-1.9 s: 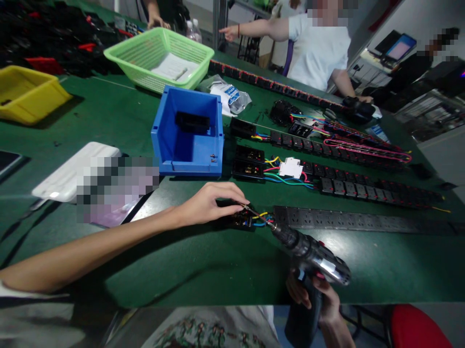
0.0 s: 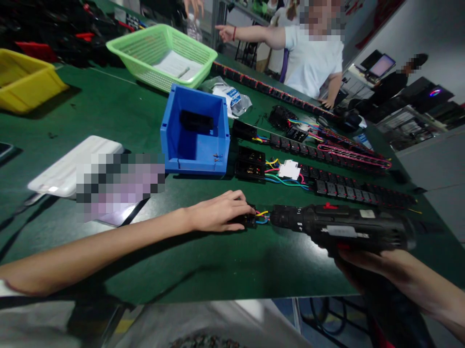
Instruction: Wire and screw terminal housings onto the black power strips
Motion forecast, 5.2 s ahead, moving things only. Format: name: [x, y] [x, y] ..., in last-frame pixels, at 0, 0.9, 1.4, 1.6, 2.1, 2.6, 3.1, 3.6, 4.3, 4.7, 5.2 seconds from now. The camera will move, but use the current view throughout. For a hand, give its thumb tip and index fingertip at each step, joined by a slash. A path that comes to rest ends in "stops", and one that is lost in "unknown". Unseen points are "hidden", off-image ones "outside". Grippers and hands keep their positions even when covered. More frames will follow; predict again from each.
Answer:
black cordless drill: [347, 232] [325, 206] [317, 204] [316, 203] [314, 198] [314, 197] [313, 196] [312, 196] [311, 197] [311, 196] hidden
left hand: [244, 227]/[256, 215] [245, 227]/[247, 213] stops
right hand: [343, 251]/[347, 274] [328, 235]/[326, 225] [320, 239]/[313, 236] [313, 231]/[325, 244] [314, 231]/[334, 242] [314, 229]/[333, 241] [314, 229]/[332, 240] [314, 229]/[328, 235] [318, 228]/[346, 246] [319, 229]/[330, 242] unknown

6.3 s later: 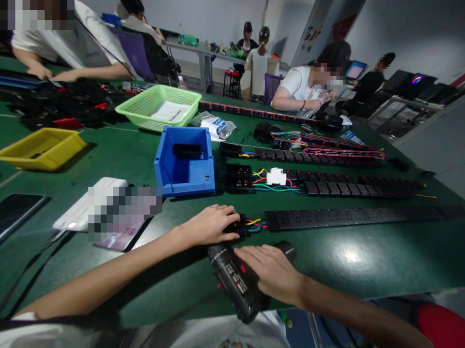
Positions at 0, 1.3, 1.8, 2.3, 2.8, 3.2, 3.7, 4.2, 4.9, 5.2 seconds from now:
small metal fastener: hidden hidden hidden hidden [207, 177] [207, 177] [204, 172] [204, 172] [239, 209] [244, 211]
left hand: [239, 236]/[238, 223] [238, 231]/[236, 213] [239, 231]/[237, 213] [241, 231]/[240, 213] [242, 231]/[238, 214] [239, 223]/[237, 209] [205, 173]/[205, 172] [206, 174]/[204, 172] [237, 214]/[240, 212] [241, 215]/[246, 213]
right hand: [257, 273]/[235, 252] [247, 217]/[244, 219] [247, 219]/[244, 218] [248, 217]/[243, 217] [246, 212]/[239, 213] [241, 216]/[240, 217] [241, 216]/[241, 217] [241, 217]/[241, 216] [248, 220]/[246, 219] [249, 219]/[246, 219]

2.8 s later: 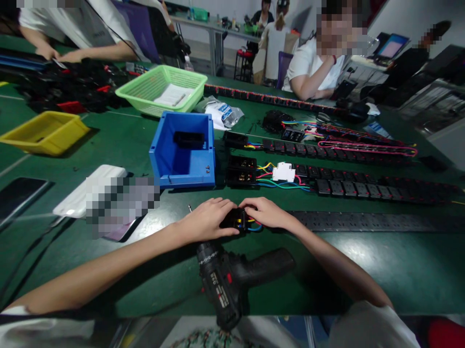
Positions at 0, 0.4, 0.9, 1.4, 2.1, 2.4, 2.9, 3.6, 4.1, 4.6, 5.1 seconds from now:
small metal fastener: [203, 171] [203, 171] [204, 164] [203, 164] [237, 208] [243, 211] hidden hidden hidden hidden hidden
left hand: [239, 232]/[238, 211] [236, 223]/[236, 207] [205, 165]/[205, 164] [205, 166]/[203, 163] [235, 213]/[239, 211] [239, 215]/[245, 213] [240, 222]/[244, 219] [239, 221]/[240, 221] [241, 222]/[241, 221] [241, 225]/[245, 214] [234, 234]/[241, 217]
right hand: [246, 210]/[239, 211] [240, 215]/[240, 215] [240, 215]/[241, 215] [240, 215]/[241, 214] [248, 219]/[246, 218] stops

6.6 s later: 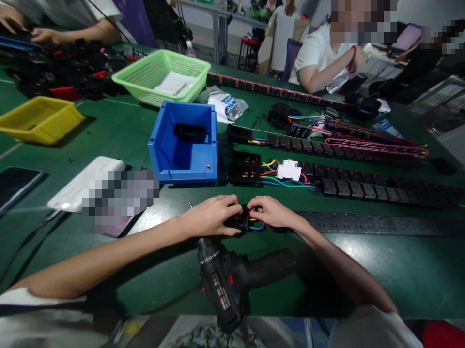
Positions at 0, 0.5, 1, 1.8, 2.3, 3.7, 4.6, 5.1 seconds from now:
black cordless drill: [227, 280] [227, 280] [227, 280] [258, 323] [359, 277] hidden [276, 187] [276, 186]
right hand: [251, 214]/[247, 215] [251, 214]/[247, 216] [258, 231]/[251, 222] [267, 341]/[248, 294] [345, 298]/[340, 295] unknown

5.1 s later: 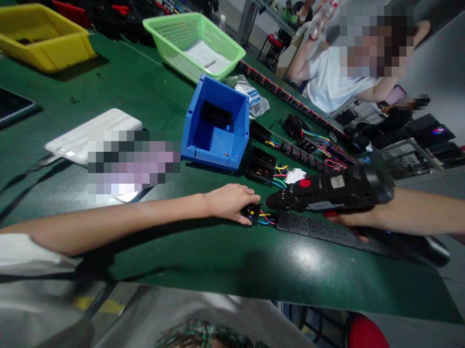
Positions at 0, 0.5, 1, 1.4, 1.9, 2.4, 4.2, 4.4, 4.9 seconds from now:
right hand: [330, 217]/[343, 229] [330, 218]/[347, 229] [331, 220]/[343, 227] [331, 220]/[349, 229] [330, 221]/[352, 233] [332, 222]/[339, 225] unknown

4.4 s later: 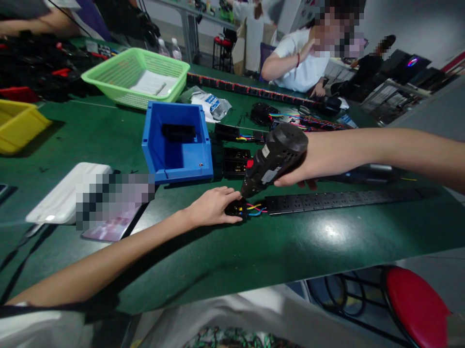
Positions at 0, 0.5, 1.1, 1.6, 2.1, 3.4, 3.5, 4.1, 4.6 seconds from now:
black cordless drill: [275, 160] [275, 162] [272, 159] [282, 160] [281, 158] [284, 159] [285, 158] stops
right hand: [280, 188]/[267, 185] [278, 189]/[269, 185] [277, 183]/[276, 185] [287, 183]/[294, 185] [285, 182]/[290, 183] [290, 184]/[293, 187] stops

